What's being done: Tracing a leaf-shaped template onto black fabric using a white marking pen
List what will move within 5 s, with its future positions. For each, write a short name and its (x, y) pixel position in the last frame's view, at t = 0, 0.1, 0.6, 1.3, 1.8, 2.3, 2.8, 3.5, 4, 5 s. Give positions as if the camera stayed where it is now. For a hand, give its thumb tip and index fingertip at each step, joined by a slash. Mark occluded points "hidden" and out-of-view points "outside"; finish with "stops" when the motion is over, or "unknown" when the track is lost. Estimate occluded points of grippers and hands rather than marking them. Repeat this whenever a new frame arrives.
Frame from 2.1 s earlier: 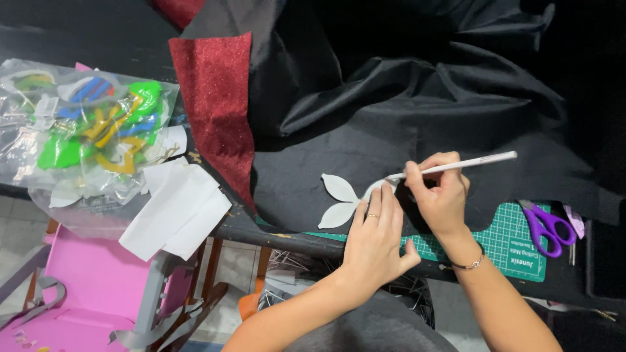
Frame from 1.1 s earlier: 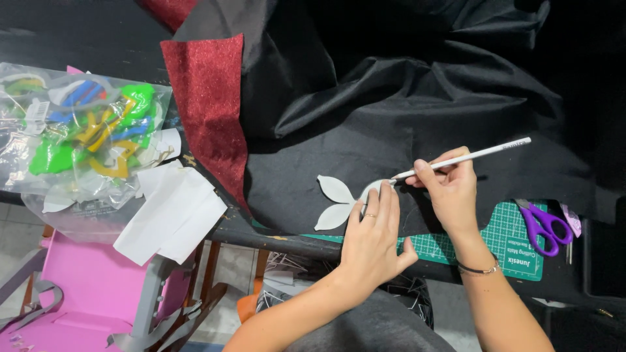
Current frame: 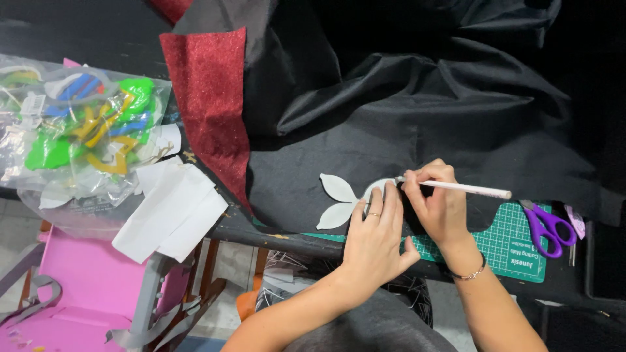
white marking pen: (453, 187) (451, 185) (442, 174) (462, 174) (459, 185) (459, 187) (482, 173) (462, 171) (459, 173) (431, 197)
left hand: (407, 242)/(398, 190) (407, 243)/(397, 193) (406, 241)/(397, 191) (406, 241)/(398, 189) (405, 241)/(397, 189) (405, 241)/(399, 190) (381, 209)/(392, 190) (388, 222)/(391, 192) (384, 221)/(391, 193) (381, 220)/(390, 192)
right hand: (408, 174)/(422, 179) (403, 174)/(417, 178) (392, 173)/(409, 174) (413, 167)/(428, 174) (415, 171)/(429, 180) (415, 173)/(429, 181) (429, 171)/(441, 165) (418, 170)/(428, 174) (414, 172)/(427, 177) (386, 196)/(399, 199)

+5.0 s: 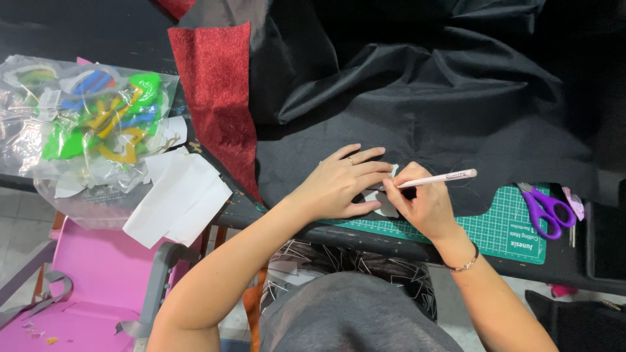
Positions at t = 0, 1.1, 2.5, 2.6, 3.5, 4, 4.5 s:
white marking pen: (426, 180) (451, 151) (415, 199) (414, 198) (440, 226) (429, 240) (408, 210)
left hand: (380, 205)/(387, 178) (380, 206)/(386, 179) (383, 215)/(385, 182) (375, 217)/(376, 184) (353, 200)/(370, 187) (352, 202)/(369, 189) (352, 203)/(361, 201)
right hand: (384, 181)/(396, 183) (410, 155)/(422, 161) (397, 182)/(396, 179) (397, 182)/(397, 180) (411, 217)/(409, 211) (404, 227)/(398, 215) (380, 198)/(374, 188)

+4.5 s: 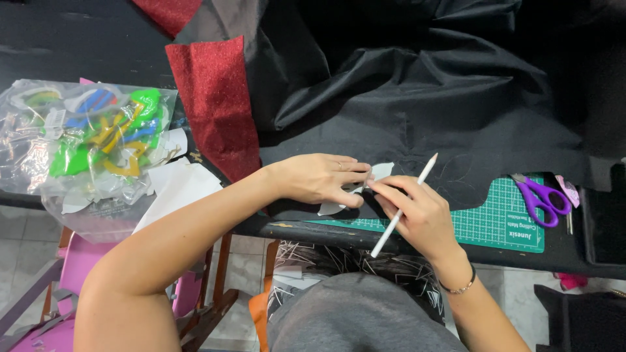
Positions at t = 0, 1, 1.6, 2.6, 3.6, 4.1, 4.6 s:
white marking pen: (405, 205) (437, 184) (425, 187) (423, 189) (412, 232) (406, 230) (458, 217)
left hand: (351, 202)/(359, 200) (350, 199)/(364, 195) (348, 198)/(362, 195) (347, 199)/(359, 196) (348, 200)/(359, 195) (368, 222)/(370, 201) (376, 234)/(383, 200)
right hand: (378, 195)/(371, 186) (395, 180)/(408, 182) (384, 181)/(396, 184) (379, 184)/(392, 185) (389, 204)/(380, 200) (388, 206)/(382, 203) (427, 188)/(420, 176)

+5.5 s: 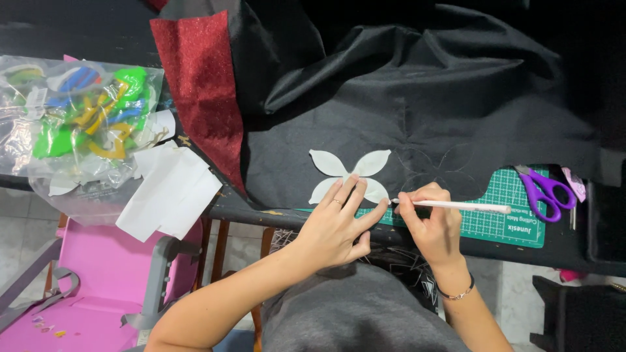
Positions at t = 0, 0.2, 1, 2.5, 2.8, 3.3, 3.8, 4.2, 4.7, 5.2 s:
white marking pen: (450, 204) (449, 208) (438, 196) (422, 175) (426, 184) (402, 168) (441, 192) (451, 203) (451, 199) (467, 204)
right hand: (402, 195)/(416, 201) (401, 195)/(413, 200) (396, 187)/(408, 193) (381, 175)/(394, 179) (388, 184)/(398, 190) (368, 172)/(377, 174) (393, 189)/(407, 195) (401, 193)/(414, 201) (401, 195)/(415, 202) (413, 189)/(424, 186)

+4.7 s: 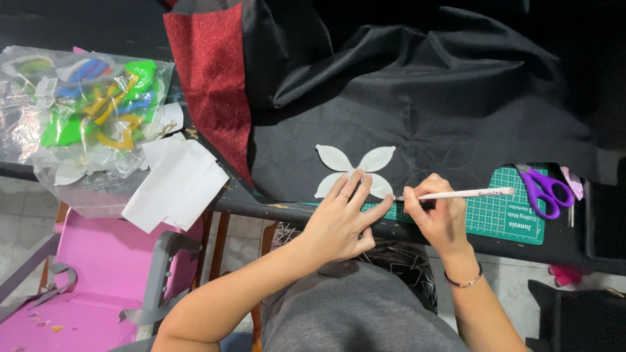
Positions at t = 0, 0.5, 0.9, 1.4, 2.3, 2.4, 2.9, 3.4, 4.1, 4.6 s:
white marking pen: (454, 195) (471, 199) (447, 181) (437, 191) (438, 195) (439, 189) (432, 174) (410, 183) (406, 184) (405, 195)
left hand: (369, 227)/(392, 195) (372, 223)/(389, 194) (359, 191)/(365, 187) (334, 182)/(363, 178) (338, 183)/(370, 169) (337, 185)/(365, 171) (341, 187)/(363, 178) stops
right hand: (405, 190)/(419, 198) (418, 184)/(428, 181) (389, 185)/(404, 182) (379, 189)/(399, 185) (383, 189)/(399, 188) (387, 187)/(402, 185) (379, 175)/(395, 175) (362, 173)/(376, 176) (357, 179)/(369, 182) (356, 179)/(368, 184)

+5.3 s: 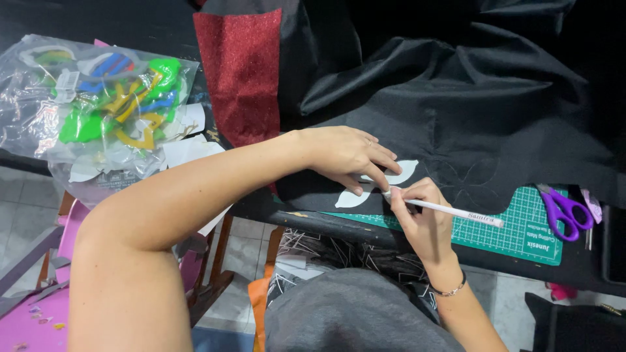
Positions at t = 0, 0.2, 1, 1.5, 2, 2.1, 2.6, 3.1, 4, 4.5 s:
white marking pen: (443, 208) (445, 204) (425, 239) (496, 215) (486, 218) (484, 219) (485, 217) (479, 214) (458, 239) (431, 251)
left hand: (361, 195)/(386, 190) (360, 195)/(387, 191) (357, 193)/(389, 196) (364, 189)/(391, 201) (364, 188)/(395, 203) (364, 190)/(395, 204) stops
right hand: (392, 191)/(406, 199) (389, 189)/(404, 198) (418, 213)/(408, 207) (443, 205)/(457, 204) (432, 207)/(447, 212) (429, 207)/(444, 211) (434, 206)/(446, 211) (425, 204)/(438, 209) (405, 213)/(419, 218) (391, 208)/(402, 218)

